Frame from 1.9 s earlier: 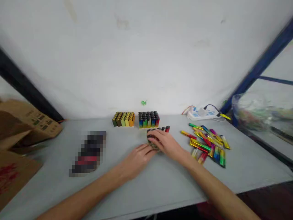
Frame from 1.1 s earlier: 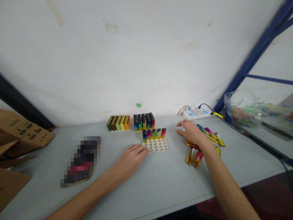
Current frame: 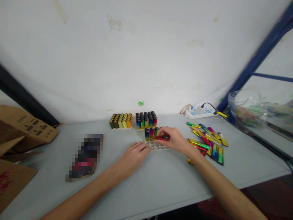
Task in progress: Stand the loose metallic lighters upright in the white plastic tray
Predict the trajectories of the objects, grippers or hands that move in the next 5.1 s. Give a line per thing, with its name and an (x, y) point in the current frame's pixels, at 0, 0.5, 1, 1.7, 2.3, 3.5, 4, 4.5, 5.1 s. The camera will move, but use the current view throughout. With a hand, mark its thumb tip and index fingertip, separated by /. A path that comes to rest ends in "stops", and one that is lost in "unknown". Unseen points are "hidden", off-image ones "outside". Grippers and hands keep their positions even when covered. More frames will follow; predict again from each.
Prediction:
red and gold lighter: (160, 139) (153, 136) (152, 135) stops
red and gold lighter: hidden hidden hidden hidden (196, 133) (169, 126) (160, 133) (156, 134) (156, 133)
right hand: (154, 142)/(158, 137) (152, 139)/(152, 132) (153, 137)/(151, 131) (195, 111)/(197, 114) (189, 130)/(187, 129) (163, 130)/(167, 129) (157, 136)/(158, 132) (156, 135)/(156, 132) (164, 126)/(164, 126)

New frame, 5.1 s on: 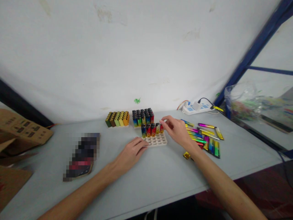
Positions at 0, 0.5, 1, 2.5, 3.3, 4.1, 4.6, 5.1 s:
green and gold lighter: (181, 124) (181, 124) (181, 124) (175, 114) (164, 125) (160, 129) (157, 130) (157, 129)
left hand: (146, 146)/(149, 147) (144, 142)/(147, 139) (142, 142)/(147, 137) (144, 146)/(147, 142) stops
right hand: (160, 122)/(161, 123) (175, 114)/(176, 117) (188, 118)/(188, 117) (175, 117)/(175, 115) (164, 124)/(162, 118) (158, 125)/(163, 125) (158, 130)/(159, 125) (156, 128)/(159, 125)

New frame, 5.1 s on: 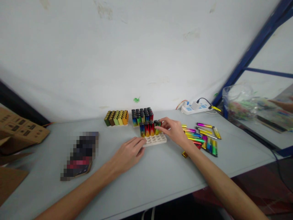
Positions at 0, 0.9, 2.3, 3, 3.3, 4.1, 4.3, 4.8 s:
blue and gold lighter: hidden (178, 125) (164, 126) (162, 127) stops
right hand: (156, 128)/(159, 124) (180, 126)/(180, 123) (163, 125)/(165, 120) (157, 125)/(162, 125) (157, 125)/(160, 124) (156, 122)/(157, 119) (157, 123)/(160, 120) (166, 120)/(163, 119)

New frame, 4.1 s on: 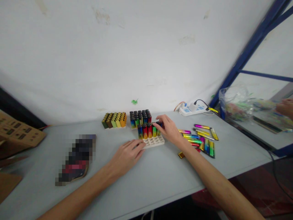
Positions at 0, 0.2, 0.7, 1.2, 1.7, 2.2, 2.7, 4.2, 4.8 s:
magenta and gold lighter: (185, 131) (185, 131) (184, 131) (183, 130) (173, 121) (154, 128) (148, 136) (142, 140) (142, 138)
left hand: (144, 148)/(145, 146) (143, 148)/(145, 145) (143, 148)/(145, 145) (143, 147)/(144, 143) (141, 146)/(144, 142) (141, 147)/(145, 145) (142, 147)/(145, 146) (141, 151)/(143, 154) (141, 152)/(145, 151)
right hand: (154, 124)/(155, 121) (155, 125)/(158, 122) (163, 122)/(161, 121) (179, 130)/(181, 128) (170, 117)/(169, 116) (152, 130)/(150, 125) (146, 136)/(147, 134) (138, 137)/(144, 136) (137, 135)/(144, 135)

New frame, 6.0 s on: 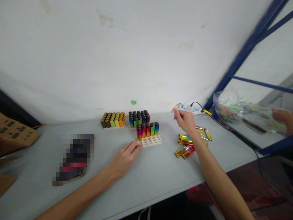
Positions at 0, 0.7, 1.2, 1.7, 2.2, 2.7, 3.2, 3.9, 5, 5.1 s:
green and gold lighter: (187, 140) (187, 141) (159, 130) (146, 132) stops
blue and gold lighter: (185, 137) (185, 137) (185, 137) (185, 137) (185, 137) (185, 137) (185, 137) (180, 130) (148, 132) (148, 132)
left hand: (133, 150)/(142, 148) (139, 147)/(142, 144) stops
right hand: (174, 110)/(174, 121) (185, 143)/(185, 141) (157, 134)/(156, 130) (145, 133)/(141, 126) (145, 130)/(141, 128) (146, 132)/(140, 132) (173, 123)/(170, 123) (182, 130)/(182, 128) (148, 133)/(147, 131) (148, 133)/(147, 131)

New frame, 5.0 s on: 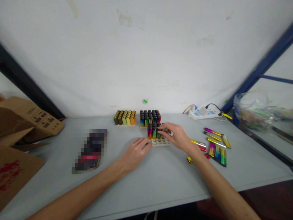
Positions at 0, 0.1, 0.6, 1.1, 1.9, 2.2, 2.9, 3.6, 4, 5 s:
silver and gold lighter: (217, 143) (217, 143) (213, 141) (210, 139) (186, 122) (170, 119) (170, 126) (166, 131) stops
magenta and gold lighter: (212, 132) (212, 132) (210, 132) (207, 132) (183, 132) (182, 131) (179, 129) hidden hidden (182, 119)
right hand: (159, 132)/(158, 131) (159, 132)/(158, 131) (199, 126)/(195, 125) (206, 137)/(204, 131) (181, 123)/(180, 127) (168, 122)/(161, 120) (167, 129)/(167, 122) (167, 130)/(165, 124) (165, 130)/(162, 128) (180, 120)/(177, 118)

